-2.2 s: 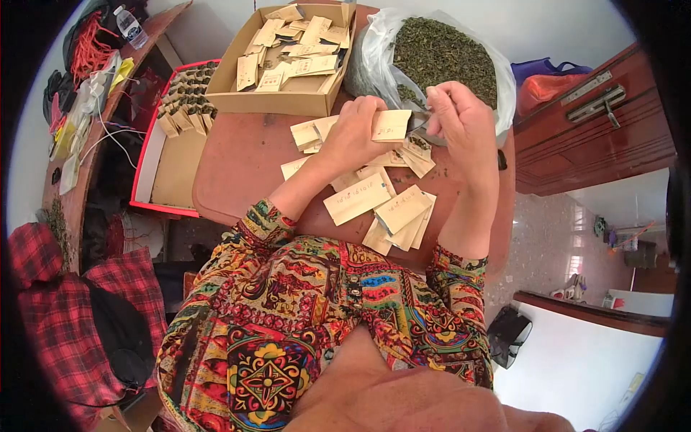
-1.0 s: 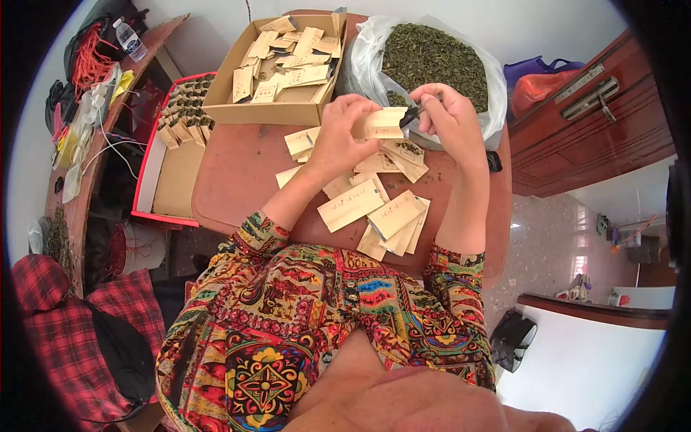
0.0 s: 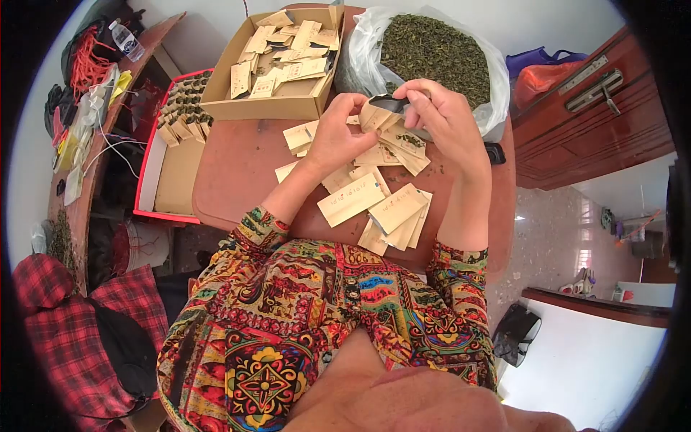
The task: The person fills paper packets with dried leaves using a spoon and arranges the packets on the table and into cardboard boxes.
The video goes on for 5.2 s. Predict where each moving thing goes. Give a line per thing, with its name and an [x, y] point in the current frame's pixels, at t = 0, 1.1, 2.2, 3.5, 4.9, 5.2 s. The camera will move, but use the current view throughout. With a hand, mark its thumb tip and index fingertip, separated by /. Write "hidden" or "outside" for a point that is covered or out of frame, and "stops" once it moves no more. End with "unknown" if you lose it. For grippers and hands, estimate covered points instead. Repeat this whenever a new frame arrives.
metal spoon: [395, 104] [403, 112] [404, 113] [408, 115] [446, 85] [452, 84]
tan paper packet: [376, 117] [374, 121] [377, 123] [376, 124] [394, 96] [397, 96]
left hand: [376, 132]/[368, 104] [378, 136]/[373, 109] [383, 141]/[377, 107] [380, 138]/[376, 109] [394, 112]/[387, 83] [395, 112]/[388, 84]
right hand: [414, 94]/[401, 96] [424, 101]/[416, 103] [421, 99]/[414, 101] [426, 104]/[423, 105] [466, 77]/[453, 77] [475, 75]/[460, 76]

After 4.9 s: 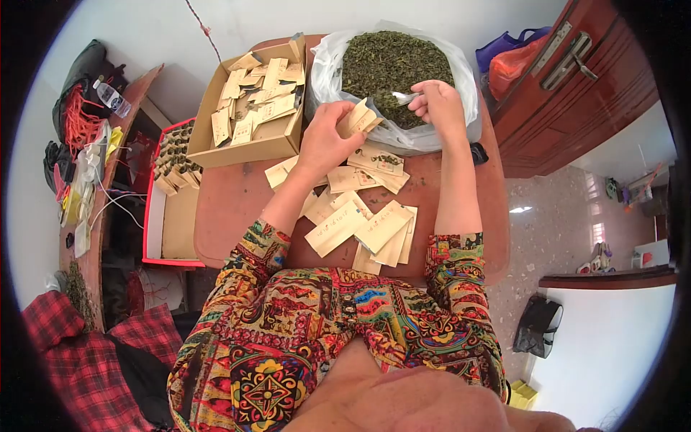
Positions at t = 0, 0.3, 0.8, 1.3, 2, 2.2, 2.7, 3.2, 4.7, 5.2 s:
metal spoon: [408, 97] [412, 95] [381, 107] [390, 95] [401, 111] [408, 104] [410, 98] [368, 107] [396, 111] [410, 98]
right hand: [426, 84]/[414, 88] [432, 81]/[419, 85] [393, 93]/[389, 95] [409, 84]/[401, 82] [417, 96]/[407, 100] [425, 92]/[413, 94] [430, 86]/[417, 89] [375, 106]/[376, 105] [408, 95]/[400, 98] [429, 87]/[416, 88]

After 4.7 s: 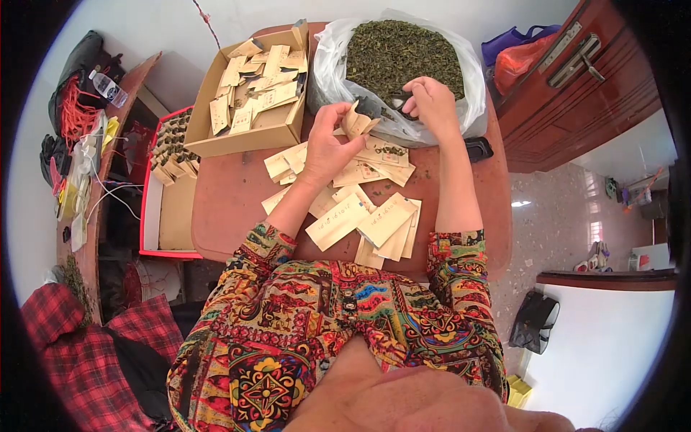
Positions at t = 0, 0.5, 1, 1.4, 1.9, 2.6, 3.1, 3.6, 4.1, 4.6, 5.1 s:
metal spoon: [403, 102] [417, 89] [378, 98] [363, 92] [399, 87] [460, 115] [459, 117] [451, 123] [434, 120] stops
tan paper packet: [360, 120] [359, 120] [358, 118] [354, 114] [264, 129] [169, 187] [168, 180] hidden hidden hidden hidden
left hand: [362, 137]/[350, 107] [364, 136]/[350, 106] [365, 134]/[350, 105] [361, 132]/[344, 102] [269, 144]/[254, 112] [176, 189]/[167, 187] [177, 182]/[163, 183] [165, 163]/[165, 173] [192, 393]/[210, 391] [280, 428]/[290, 418] [337, 409]/[398, 399]
right hand: [416, 86]/[407, 88] [437, 78]/[424, 79] [395, 84]/[386, 87] [381, 86]/[378, 81] [431, 77]/[420, 71] [488, 114]/[480, 107] [484, 118]/[474, 111] [479, 124]/[468, 118] [466, 124]/[457, 118] stops

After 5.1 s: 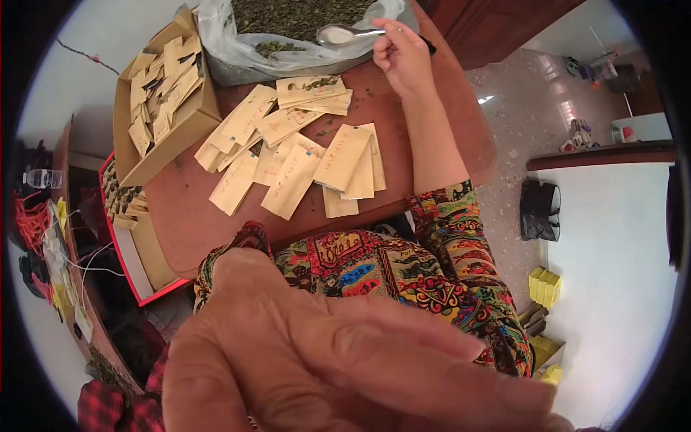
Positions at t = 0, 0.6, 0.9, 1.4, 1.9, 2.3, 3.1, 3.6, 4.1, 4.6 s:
metal spoon: [350, 33] [350, 34] [348, 33] [343, 36] [335, 37] [331, 43] [314, 76] [329, 61] [331, 60] [327, 67]
tan paper packet: [311, 89] [311, 89] [311, 89] [312, 87] [310, 91] [268, 99] [278, 88] [278, 85] [280, 86] [288, 87]
left hand: outside [316, 399]/[382, 354] [290, 122]/[276, 93] [297, 107]/[276, 80] [300, 111]/[281, 84] [267, 117]/[260, 83] [299, 104]/[276, 69] [296, 99]/[272, 64] [297, 100]/[276, 65] [303, 104]/[288, 64]
right hand: [389, 27]/[376, 24] [390, 25]/[374, 22] [385, 26]/[371, 21] [379, 26]/[366, 23] [370, 27]/[356, 25] [369, 41]/[354, 35] [338, 55]/[327, 58] [376, 39]/[357, 41] [378, 38]/[360, 41] [356, 48]/[338, 54]

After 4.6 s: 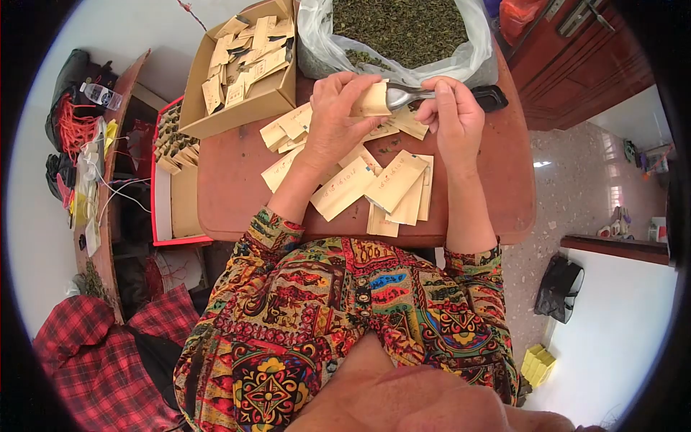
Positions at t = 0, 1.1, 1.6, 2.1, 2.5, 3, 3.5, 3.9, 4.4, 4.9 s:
metal spoon: [410, 94] [411, 99] [408, 96] [409, 95] [405, 90] [385, 21] [405, 35] [410, 57] [422, 34] [385, 44]
tan paper packet: [369, 99] [377, 104] [368, 104] [368, 108] [363, 102] [346, 82] [345, 71] stops
left hand: [378, 119]/[375, 79] [380, 124]/[372, 85] [369, 124]/[364, 87] [368, 123]/[365, 92] [366, 118]/[361, 88] [350, 95]/[341, 69] [346, 84]/[335, 57] [345, 87]/[333, 62] stops
right hand: [440, 84]/[423, 85] [432, 83]/[419, 92] [434, 86]/[417, 88] [443, 86]/[424, 88] [442, 87]/[423, 85] [407, 20]/[394, 14] [424, 28]/[412, 26] [419, 36]/[410, 42] [436, 23]/[423, 24] [394, 22]/[384, 31]

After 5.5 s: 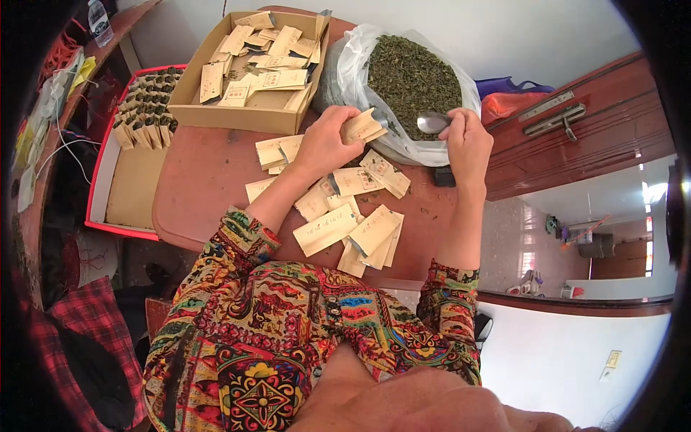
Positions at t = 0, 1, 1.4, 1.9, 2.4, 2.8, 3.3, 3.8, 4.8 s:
metal spoon: [437, 123] [432, 120] [401, 126] [421, 109] [411, 125] [414, 117] [423, 117] [391, 116] [461, 164]
tan paper packet: [364, 127] [364, 128] [364, 129] [363, 129] [362, 128] [362, 129] [363, 127] [363, 126] [161, 114]
left hand: [358, 141]/[356, 116] [360, 143]/[356, 118] [360, 144]/[357, 118] [360, 144]/[357, 117] [360, 142]/[356, 117] [360, 142]/[356, 117] [359, 143]/[356, 116] [360, 143]/[356, 115] [172, 125]/[158, 103]
right hand: [459, 114]/[450, 113] [451, 115]/[441, 114] [424, 112]/[412, 115] [443, 113]/[434, 108] [428, 112]/[417, 111] [434, 114]/[425, 111] [446, 111]/[435, 111] [412, 118]/[406, 112] [484, 177]/[480, 168]

